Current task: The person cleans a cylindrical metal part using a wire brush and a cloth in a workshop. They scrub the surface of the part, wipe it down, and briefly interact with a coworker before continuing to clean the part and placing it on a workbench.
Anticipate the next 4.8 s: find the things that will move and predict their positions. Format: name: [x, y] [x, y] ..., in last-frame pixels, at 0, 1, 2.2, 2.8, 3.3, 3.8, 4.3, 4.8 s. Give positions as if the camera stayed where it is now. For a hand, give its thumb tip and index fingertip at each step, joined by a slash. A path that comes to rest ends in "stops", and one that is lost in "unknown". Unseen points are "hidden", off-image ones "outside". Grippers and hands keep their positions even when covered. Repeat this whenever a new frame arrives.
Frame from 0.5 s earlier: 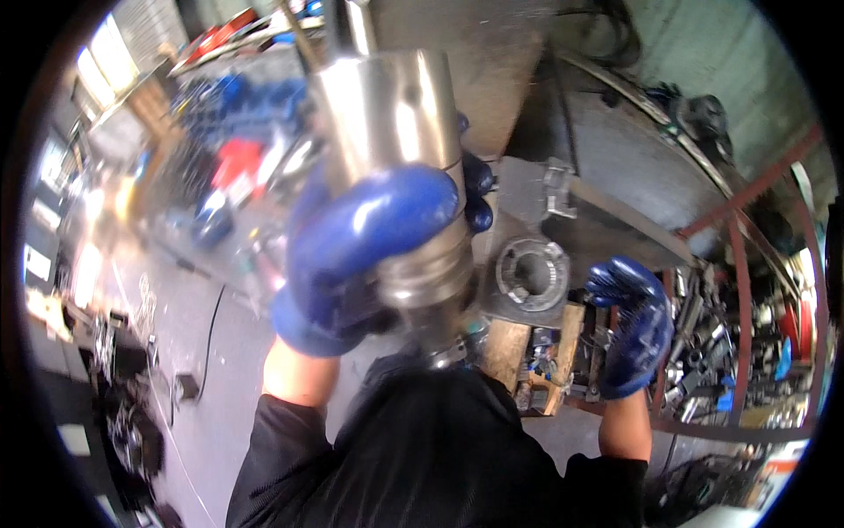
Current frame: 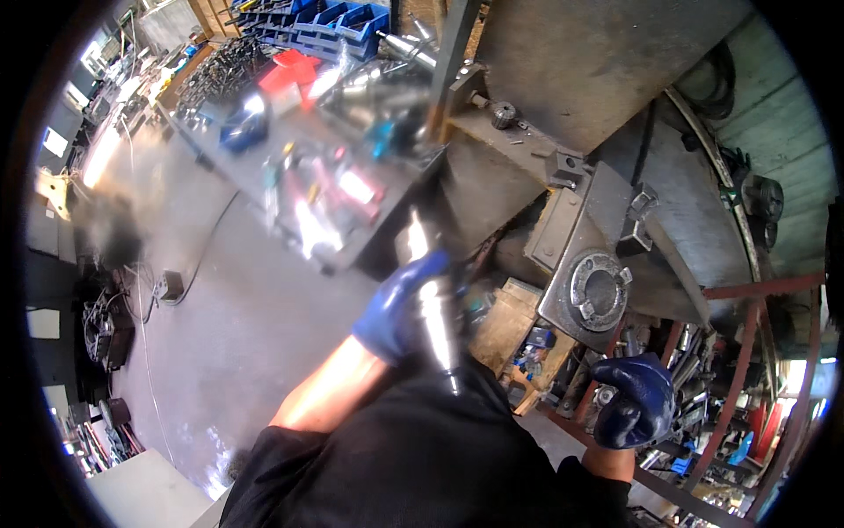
cylindrical steel boring head tool holder: [433, 304] [685, 220] [637, 270] [613, 245] [603, 234] [606, 238] [596, 237] [597, 236]
left hand: [434, 257]/[452, 260] [670, 295]/[668, 206] [533, 266]/[558, 240] [517, 252]/[537, 221] [514, 247]/[526, 221] [509, 254]/[535, 233] [511, 261]/[536, 223] [526, 261]/[534, 236]
right hand: [622, 395]/[608, 364] [734, 288]/[726, 218] [732, 287]/[697, 220] [702, 267]/[672, 206] [679, 235]/[650, 186] [703, 226]/[665, 202] [689, 234]/[654, 205] [683, 239]/[658, 207]

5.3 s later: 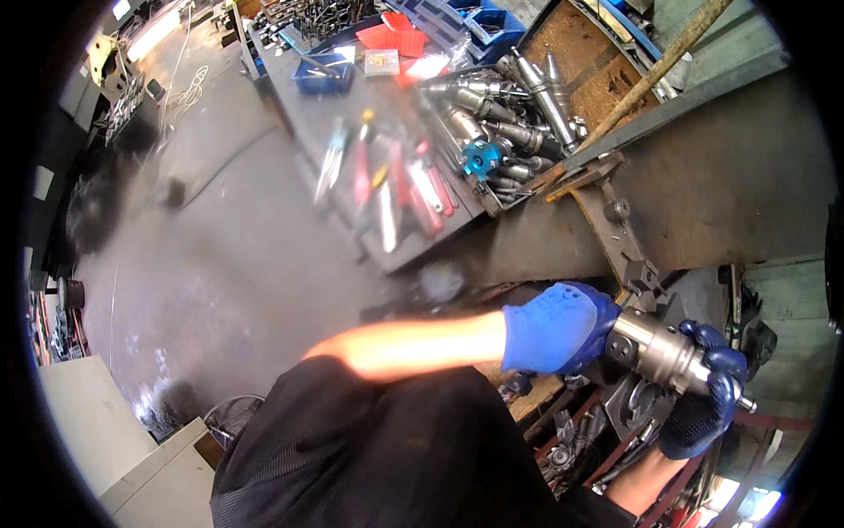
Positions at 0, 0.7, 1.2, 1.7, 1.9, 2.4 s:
cylindrical steel boring head tool holder: [663, 355] [669, 355] [667, 355] [644, 366] [668, 368] [633, 335]
left hand: [594, 350]/[603, 332] [603, 349]/[612, 332] [595, 350]/[603, 339] [573, 354]/[590, 340] [593, 333]/[605, 316] [621, 196]/[663, 231]
right hand: [723, 380]/[714, 355] [733, 375]/[718, 351] [731, 368]/[714, 346] [727, 379]/[705, 352] [726, 409]/[725, 381] [607, 408]/[676, 367]

